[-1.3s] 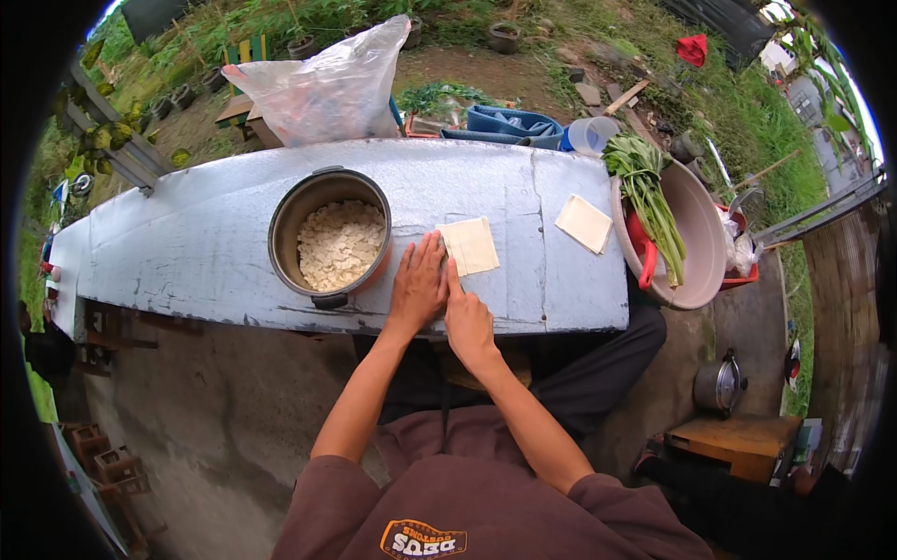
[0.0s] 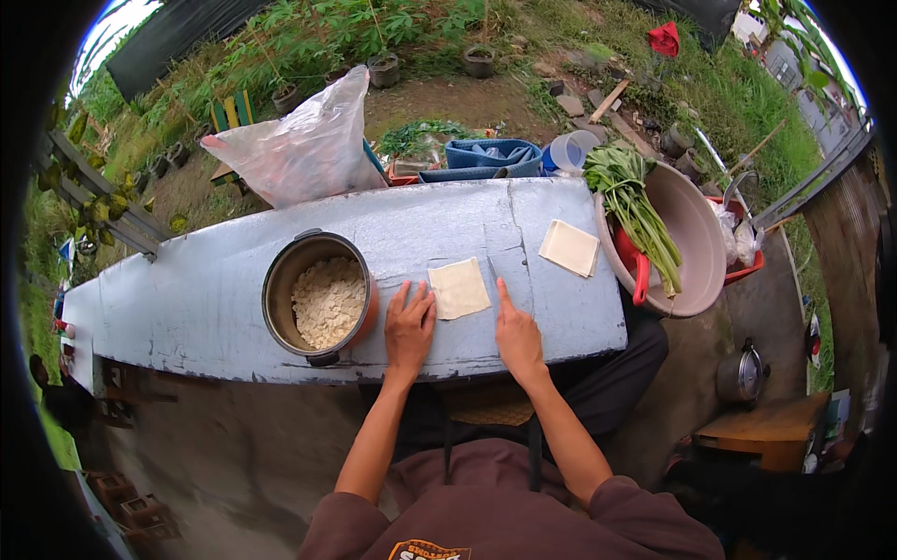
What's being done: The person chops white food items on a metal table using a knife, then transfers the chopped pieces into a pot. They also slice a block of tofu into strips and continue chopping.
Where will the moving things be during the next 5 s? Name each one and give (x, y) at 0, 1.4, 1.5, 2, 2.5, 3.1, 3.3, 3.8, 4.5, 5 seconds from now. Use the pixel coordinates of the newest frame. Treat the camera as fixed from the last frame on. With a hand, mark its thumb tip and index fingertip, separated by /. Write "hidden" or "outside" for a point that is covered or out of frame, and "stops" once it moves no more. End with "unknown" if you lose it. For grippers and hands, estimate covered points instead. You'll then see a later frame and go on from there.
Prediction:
small kitchen knife: (496, 276) (575, 257) (582, 256) (593, 262) (591, 263) (597, 263) (598, 263) (599, 259) (519, 262) (523, 262)
thin white tofu sheet: (458, 288) (491, 278) (492, 278) (519, 253) stops
thin white tofu sheet: (569, 248) (569, 248) (569, 248) (569, 248) (569, 248) (569, 248) (567, 248) (569, 231) (474, 270) (475, 271)
left hand: (432, 306)/(430, 293) (494, 292)/(477, 283) (497, 293)/(482, 286) (519, 264)/(508, 256) (548, 264)/(532, 253) (576, 279)/(569, 258) (577, 279)/(570, 264) (554, 242)/(550, 241) (476, 293)/(467, 276) (479, 297)/(477, 284)
right hand: (503, 315)/(503, 280) (567, 298)/(576, 269) (573, 299)/(583, 270) (580, 300)/(595, 276) (580, 299)/(593, 276) (584, 298)/(598, 277) (583, 299)/(598, 278) (586, 296)/(598, 274) (526, 302)/(529, 276) (525, 303)/(528, 277)

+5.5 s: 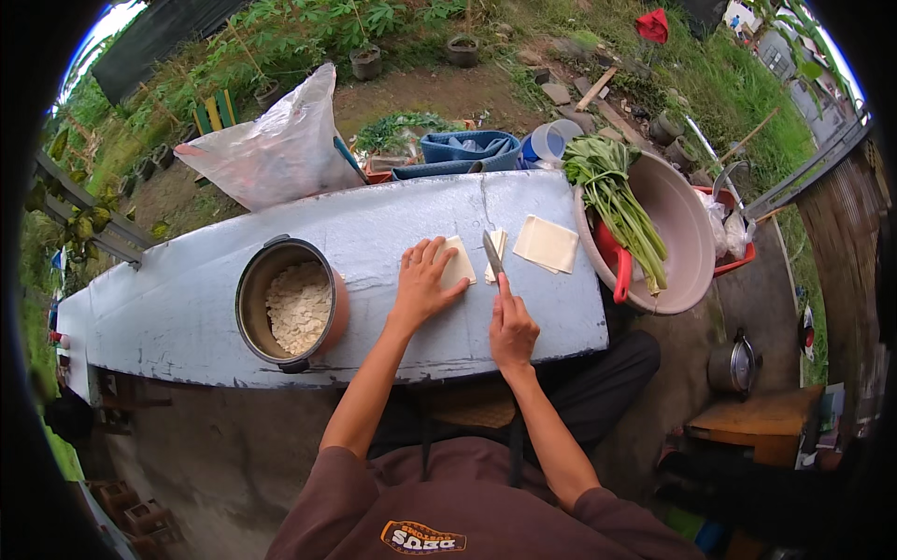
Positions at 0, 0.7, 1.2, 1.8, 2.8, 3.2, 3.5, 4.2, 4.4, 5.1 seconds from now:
small kitchen knife: (495, 260) (462, 279) (454, 278) (451, 272) (465, 298) (472, 304) (454, 280) (452, 280) (455, 286) (462, 300)
thin white tofu sheet: (447, 265) (440, 286) stops
left hand: (463, 275)/(448, 252) (458, 305)/(445, 271) (454, 306)/(446, 276) (457, 305)/(446, 270) (461, 299)/(446, 269) (454, 302)/(443, 272) stops
right hand: (498, 300)/(502, 276) (468, 310)/(466, 283) (461, 307)/(456, 277) (463, 304)/(455, 273) (480, 337)/(471, 302) (483, 341)/(477, 306) (463, 313)/(456, 281) (461, 315)/(455, 280) (465, 323)/(459, 288) (474, 336)/(467, 304)

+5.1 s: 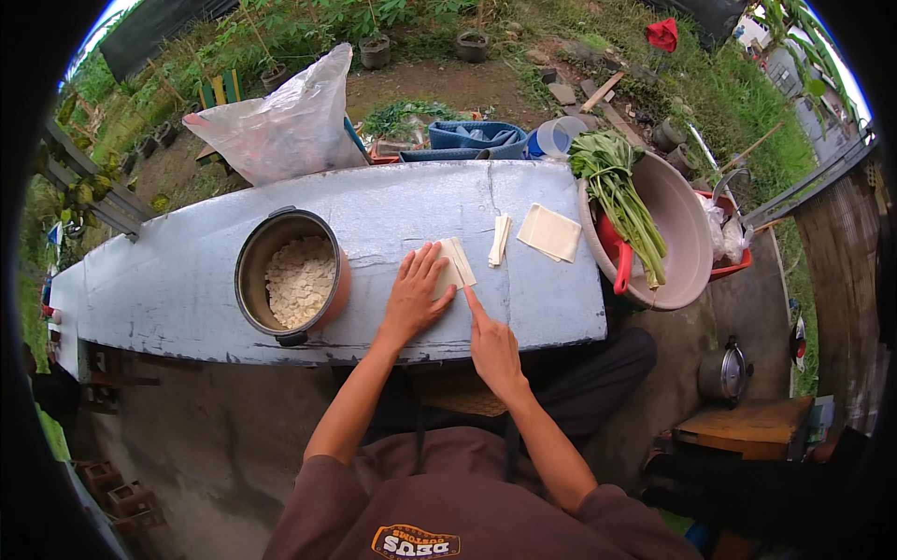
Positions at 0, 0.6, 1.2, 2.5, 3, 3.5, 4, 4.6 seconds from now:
small kitchen knife: (464, 284) (448, 259) (451, 269) (446, 265) (444, 262) (452, 282) (461, 299) (441, 265)
right hand: (474, 321)/(468, 288) (456, 296)/(451, 259) (460, 306)/(455, 271) (453, 295)/(448, 264) (452, 294)/(446, 262) (464, 320)/(456, 284) (474, 341)/(469, 306) (448, 297)/(443, 265)

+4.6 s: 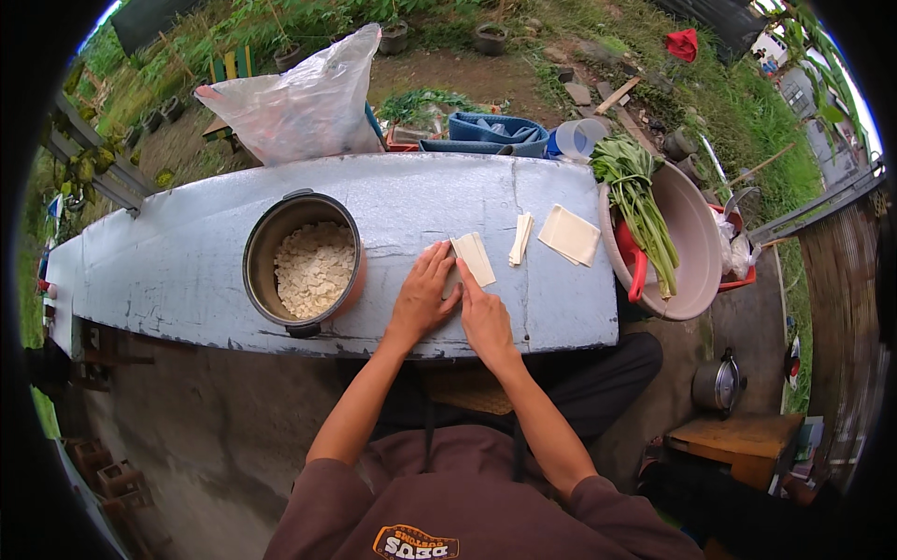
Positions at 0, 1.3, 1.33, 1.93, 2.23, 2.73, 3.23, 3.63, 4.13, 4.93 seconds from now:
small kitchen knife: (458, 259) (474, 292) (473, 289) (452, 260) (451, 260) (463, 292) (454, 271) (448, 263) (447, 265) (456, 288)
right hand: (463, 292)/(460, 259) (484, 338)/(480, 301) (483, 335)/(479, 298) (459, 294)/(455, 261) (460, 296)/(455, 261) (475, 336)/(470, 298) (464, 309)/(459, 275) (456, 300)/(451, 264) (455, 303)/(450, 266) (468, 333)/(464, 300)

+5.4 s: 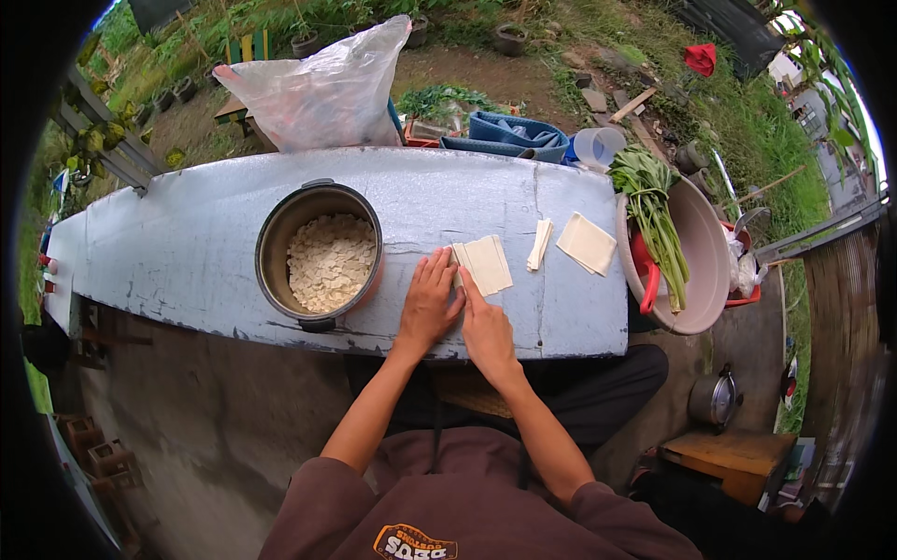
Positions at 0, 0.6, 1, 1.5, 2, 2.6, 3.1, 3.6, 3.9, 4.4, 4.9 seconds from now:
small kitchen knife: (460, 265) (458, 260) (463, 283) (474, 296) (457, 268) (452, 255) (460, 280) (479, 294) (524, 267) (516, 268) (514, 265)
thin white tofu sheet: (481, 266) (481, 266) (481, 266) (481, 266) (481, 266) (481, 266) (481, 266) (481, 266) (481, 266) (484, 264) (499, 261)
left hand: (460, 289)/(454, 263) (459, 292)/(454, 262) (458, 291)/(452, 263) (456, 288)/(448, 260) (454, 291)/(449, 262) (455, 294)/(450, 264) (455, 292)/(447, 262) (452, 289)/(445, 263) (448, 290)/(443, 271) (457, 282)/(455, 267) (484, 271)/(482, 259)
right hand: (465, 300)/(463, 267) (463, 293)/(460, 261) (471, 325)/(469, 287) (484, 340)/(481, 306) (462, 300)/(459, 268) (458, 292)/(457, 258) (465, 320)/(464, 283) (490, 336)/(487, 303) (530, 298)/(529, 268) (520, 300)/(520, 269) (516, 300)/(516, 269)

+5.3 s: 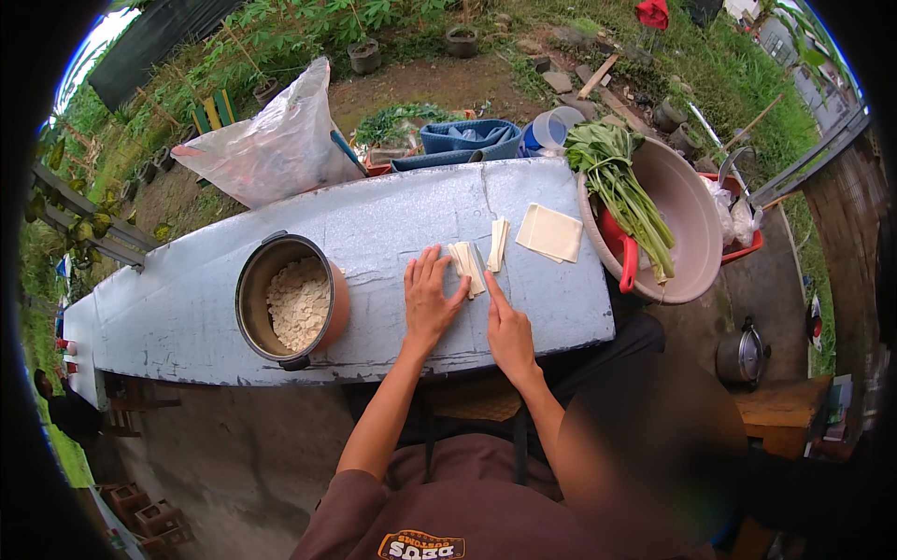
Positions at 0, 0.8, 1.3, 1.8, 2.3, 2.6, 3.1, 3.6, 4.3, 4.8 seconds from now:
small kitchen knife: (482, 267) (495, 272) (459, 296) (458, 291) (451, 291) (450, 295) (443, 295) (437, 296) (429, 305) (422, 304)
thin white tofu sheet: (467, 269) (490, 254) stops
narrow white tofu strip: hidden (449, 268) (440, 284) stops
left hand: (462, 278)/(451, 260) (442, 293)/(441, 280) (426, 304)/(436, 284) (429, 305)/(440, 284) (428, 305)/(436, 287) (425, 308)/(433, 290) (422, 312)/(430, 296) (420, 313)/(425, 301) (415, 318)/(417, 308) (415, 318)/(413, 311)
right hand: (491, 303)/(488, 273) (499, 300)/(497, 275) (481, 324)/(469, 298) (481, 322)/(467, 296) (475, 321)/(460, 295) (472, 325)/(457, 299) (467, 325)/(453, 300) (460, 326)/(445, 300) (454, 335)/(438, 307) (449, 335)/(433, 309)

